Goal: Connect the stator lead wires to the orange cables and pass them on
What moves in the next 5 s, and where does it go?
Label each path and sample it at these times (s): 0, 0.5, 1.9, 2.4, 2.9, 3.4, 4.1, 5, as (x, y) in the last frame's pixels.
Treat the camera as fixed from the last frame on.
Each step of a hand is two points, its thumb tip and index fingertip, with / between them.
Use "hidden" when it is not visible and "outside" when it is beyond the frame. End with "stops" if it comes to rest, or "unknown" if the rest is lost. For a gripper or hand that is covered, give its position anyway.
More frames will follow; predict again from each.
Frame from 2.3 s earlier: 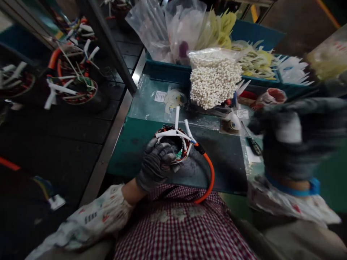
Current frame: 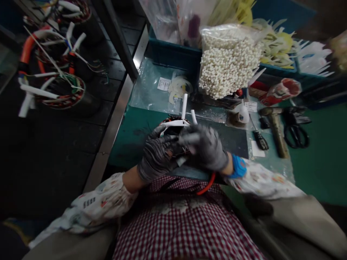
stator with orange cable: (175, 139) (175, 138) (172, 132) stops
white cable tie: hidden hidden hidden hidden (178, 161) (172, 152) (176, 146) (171, 153)
left hand: (185, 154)/(187, 148) (161, 146)/(172, 150) (174, 147)/(170, 145) (175, 151)/(171, 146) (174, 152)/(169, 146) (171, 152)/(173, 146) (171, 152)/(172, 146) unknown
right hand: (177, 144)/(174, 149) (182, 133)/(180, 122) unknown

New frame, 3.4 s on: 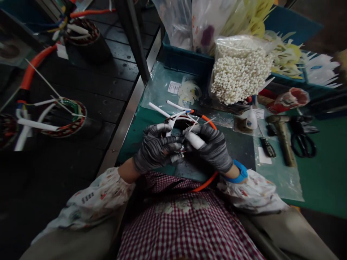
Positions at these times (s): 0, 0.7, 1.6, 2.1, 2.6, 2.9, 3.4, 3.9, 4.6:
stator with orange cable: (180, 134) (183, 134) (181, 133) (179, 132) (183, 151) (184, 153) (190, 150) (205, 141) (208, 133)
small white glue bottle: (252, 120) (252, 120) (248, 118) (201, 156) (199, 178) (199, 176) (220, 172) (228, 161) (229, 155)
white cable tie: (204, 124) (204, 125) (202, 126) (201, 127) (215, 181) (202, 175) (215, 165) (225, 151) (232, 145)
white cable tie: (182, 152) (184, 147) (179, 153) (176, 156) (191, 189) (193, 190) (203, 187) (215, 176) (220, 171)
right hand: (185, 136)/(180, 137) (181, 157)/(180, 152) (245, 122)/(252, 119) (200, 164)/(199, 153) (193, 180)/(192, 167) (192, 175)/(190, 172) (213, 167)/(209, 159) (219, 158)/(220, 159) (223, 154)/(223, 148)

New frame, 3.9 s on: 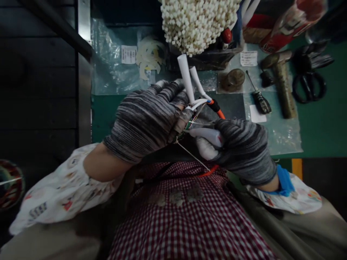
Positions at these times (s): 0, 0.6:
stator with orange cable: (176, 119) (177, 108)
small white glue bottle: (207, 135) (210, 126)
white cable tie: (202, 124) (209, 115)
white cable tie: (192, 156) (198, 149)
left hand: (188, 113)/(189, 96) (194, 97)/(177, 82)
right hand: (195, 135)/(200, 134) (202, 128)/(202, 120)

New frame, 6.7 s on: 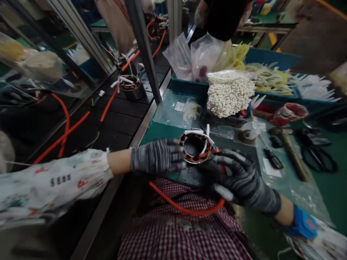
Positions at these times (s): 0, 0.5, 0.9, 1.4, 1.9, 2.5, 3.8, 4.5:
stator with orange cable: (196, 148) (189, 153) (182, 154) (182, 152) (179, 151) (190, 155) (180, 148) (180, 149)
left hand: (175, 168)/(179, 167) (177, 154)/(186, 159) unknown
right hand: (214, 183)/(208, 173) (201, 161)/(191, 152) (183, 160)/(177, 156) (203, 159)/(198, 151) (202, 146)/(199, 141) (214, 167)/(216, 155) (180, 165)/(179, 157) (190, 155)/(194, 153)

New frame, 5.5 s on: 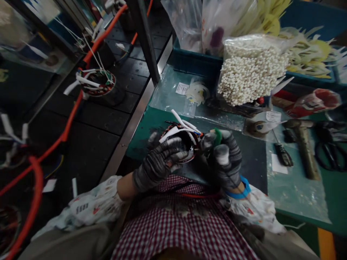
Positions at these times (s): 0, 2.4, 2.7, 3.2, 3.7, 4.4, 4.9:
stator with orange cable: (180, 144) (199, 155) (203, 155) (196, 146) (187, 138) stops
left hand: (174, 161)/(191, 154) (200, 174)/(198, 145) (200, 174)/(203, 143) (193, 160)/(198, 126) (187, 154)/(188, 152) (181, 152)/(187, 148) (193, 158)/(190, 152)
right hand: (217, 144)/(203, 135) (208, 173)/(201, 161) (207, 172)/(203, 166) unknown

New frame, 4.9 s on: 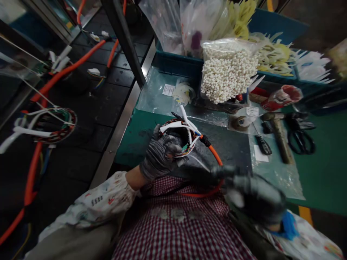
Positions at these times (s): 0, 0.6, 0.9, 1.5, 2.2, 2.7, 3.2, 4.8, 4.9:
white cable tie: (200, 162) (182, 135) (185, 156) (186, 156) (185, 149) (186, 146) hidden (193, 121) (193, 121)
left hand: (185, 157)/(181, 152) (185, 156)/(185, 151) (186, 157)/(185, 150) (186, 156)/(183, 152) (186, 155)/(184, 149) (170, 151)/(179, 152) (161, 149)/(168, 150) (174, 151)/(173, 148) (174, 151)/(173, 149)
right hand: (222, 175)/(205, 171) (181, 142)/(179, 142) (187, 148)/(184, 145) (193, 147)/(188, 147) (188, 173)/(184, 175) (190, 132)/(193, 115) (181, 123)/(181, 110) (206, 193)/(190, 179) (200, 186)/(187, 174)

